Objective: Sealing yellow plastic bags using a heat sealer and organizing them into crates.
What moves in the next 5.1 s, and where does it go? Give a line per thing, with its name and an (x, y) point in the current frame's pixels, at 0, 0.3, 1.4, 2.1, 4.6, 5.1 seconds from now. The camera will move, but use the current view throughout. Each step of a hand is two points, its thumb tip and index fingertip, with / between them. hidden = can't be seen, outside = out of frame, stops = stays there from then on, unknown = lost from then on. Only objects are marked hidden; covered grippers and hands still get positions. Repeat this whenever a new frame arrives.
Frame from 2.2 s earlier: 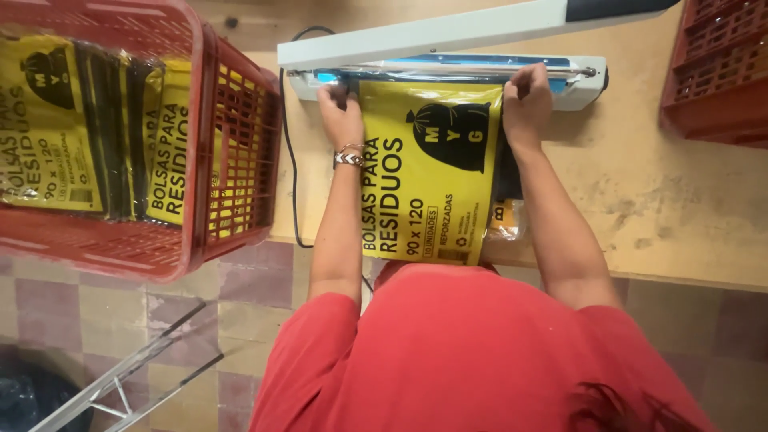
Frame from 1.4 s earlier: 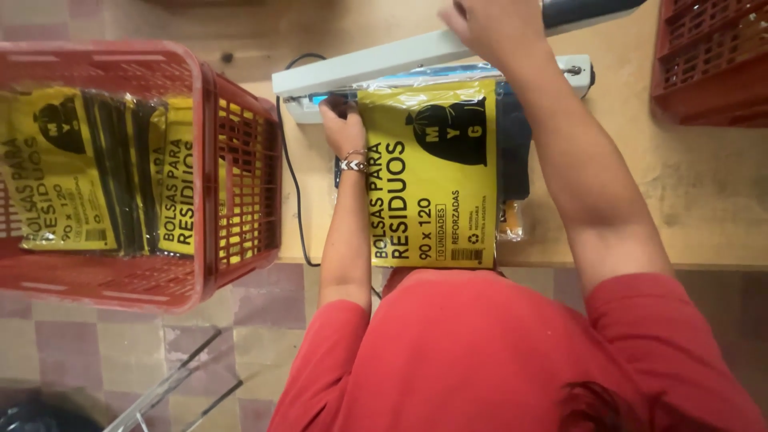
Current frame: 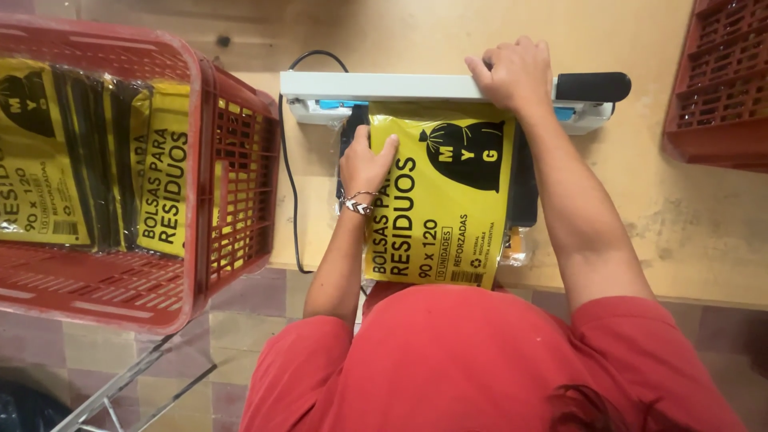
white heat sealer with hinged arm: (450, 88) (450, 88) (468, 64) stops
yellow pack of trash bags: (438, 194) (439, 195) (440, 203) (589, 250) hidden hidden
yellow pack of trash bags: (174, 174) (174, 174) (174, 174) (174, 174) (175, 172) outside
left hand: (393, 137)/(377, 146) (393, 137)/(378, 147) (403, 157)/(398, 143) (527, 182)/(520, 184) (148, 139)/(136, 132) outside
right hand: (470, 56)/(491, 77) (470, 56)/(489, 73) (519, 160)/(533, 128) (627, 251)/(644, 233) unknown

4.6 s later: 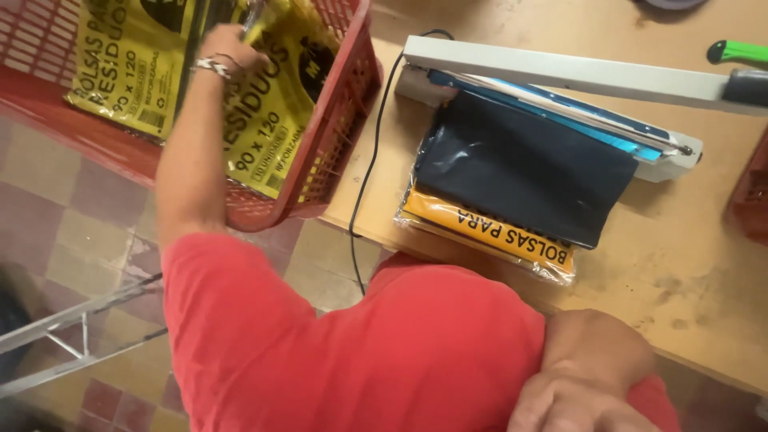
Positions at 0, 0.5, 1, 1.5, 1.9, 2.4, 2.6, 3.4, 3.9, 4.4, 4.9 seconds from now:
white heat sealer with hinged arm: (570, 72) (570, 72) (570, 72) (570, 72) (570, 72) (570, 72) (570, 72) (570, 72) (570, 72) (573, 88) (546, 101)
yellow pack of trash bags: (270, 102) (225, 130) (558, 219) (536, 230) (521, 221) (520, 218) (519, 216) (515, 207) (513, 201) stops
left hand: (262, 62)/(253, 52) (83, 30)/(59, 72) (501, 176)/(500, 154) (495, 124)/(494, 137) (488, 112)/(480, 133) (477, 107)/(482, 109) (478, 100)/(478, 101) (471, 106)/(472, 103) (467, 100)/(480, 94) (466, 98)/(461, 92) (476, 102)/(466, 103)

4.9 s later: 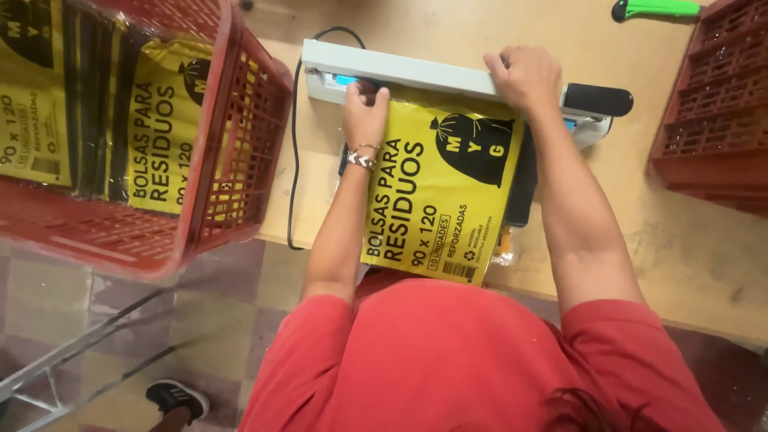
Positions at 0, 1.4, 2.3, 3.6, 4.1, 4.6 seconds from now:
white heat sealer with hinged arm: (456, 79) (457, 81) (479, 51) stops
yellow pack of trash bags: (442, 184) (442, 183) (441, 183) outside hidden hidden
left hand: (386, 90)/(378, 92) (408, 118)/(391, 122) (408, 127)/(399, 111) (495, 215)/(501, 219) (453, 242)/(451, 239) (302, 239)/(302, 230)
right hand: (491, 54)/(509, 79) (490, 55)/(504, 74) (525, 117)/(543, 92) outside unknown

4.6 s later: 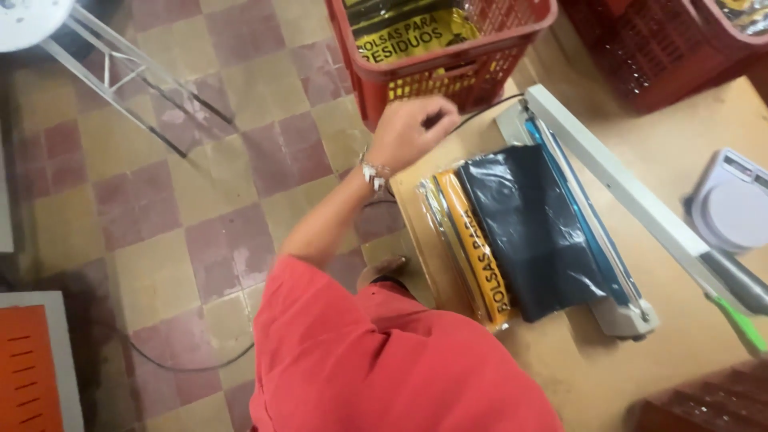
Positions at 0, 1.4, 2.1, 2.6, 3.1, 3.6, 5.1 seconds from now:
yellow pack of trash bags: hidden outside (567, 86) (540, 255) (509, 250) (505, 243) (516, 240)
left hand: (459, 117)/(460, 117) outside (513, 119)/(528, 116) (527, 214)/(530, 179) (539, 184)/(539, 180) (542, 165)/(541, 170) (536, 159)/(550, 164)

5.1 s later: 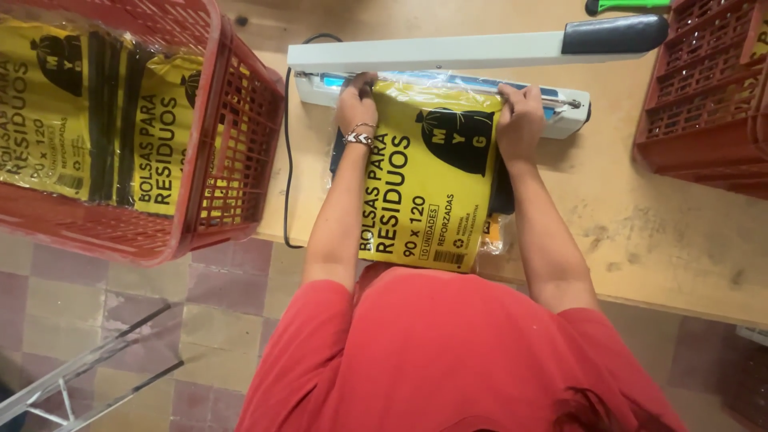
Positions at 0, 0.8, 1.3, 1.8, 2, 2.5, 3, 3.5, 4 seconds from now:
white heat sealer with hinged arm: (462, 50) (441, 72) (441, 83) (440, 85) (441, 84) (442, 86) (442, 83) (446, 74) (465, 55)
yellow pack of trash bags: (430, 172) (430, 178) (427, 183) (424, 179) (425, 178) (427, 177) (427, 178) (429, 183) (450, 194)
left hand: (363, 90)/(377, 80) (361, 92)/(356, 91) (378, 107)/(367, 105) (388, 114)/(374, 110) (390, 117)/(376, 112) (392, 118)/(375, 110) (393, 117)/(375, 109) (391, 114)/(379, 116) (398, 145)/(391, 135)
right hand: (510, 96)/(501, 86) (459, 42)/(475, 69) (470, 52)/(481, 81) (470, 51)/(478, 81) (470, 51)/(479, 82) (471, 51)/(480, 81) (471, 50)/(480, 79) (474, 33)/(477, 56) (480, 202)/(498, 177)

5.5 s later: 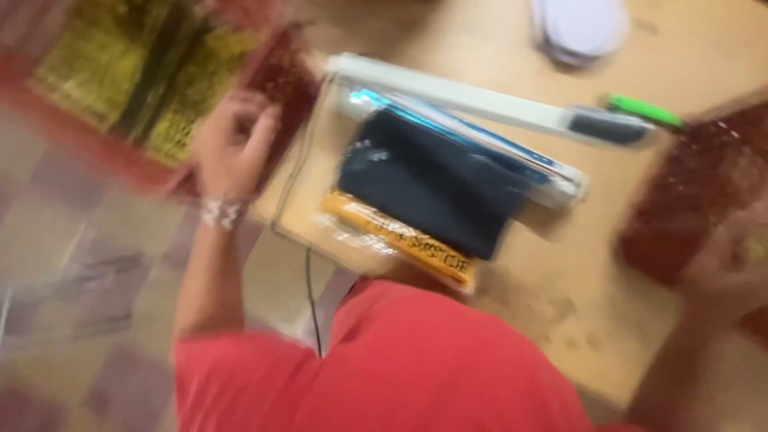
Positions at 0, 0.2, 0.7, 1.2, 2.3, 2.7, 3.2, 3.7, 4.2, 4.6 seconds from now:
yellow pack of trash bags: (198, 102) (198, 102) (241, 107) (245, 111) (422, 188) (421, 232) (423, 221) (421, 220) (426, 211) (425, 207)
left hand: (273, 110)/(263, 127) (195, 71)/(186, 76) (223, 92)/(192, 82) (232, 85)/(210, 80) (346, 146)/(347, 103) (391, 152)/(395, 151) (410, 122)/(398, 137) (388, 128)/(392, 130) (397, 113)/(405, 113) (392, 114)/(393, 112)
right hand: (748, 215)/(760, 210) (454, 235)/(456, 216) (419, 211)/(418, 203) (415, 206)/(411, 203) (484, 192)/(509, 165) (497, 213)/(498, 206) (524, 169)/(520, 171) (517, 172)/(511, 173) (521, 157)/(515, 155) (506, 152)/(503, 153)

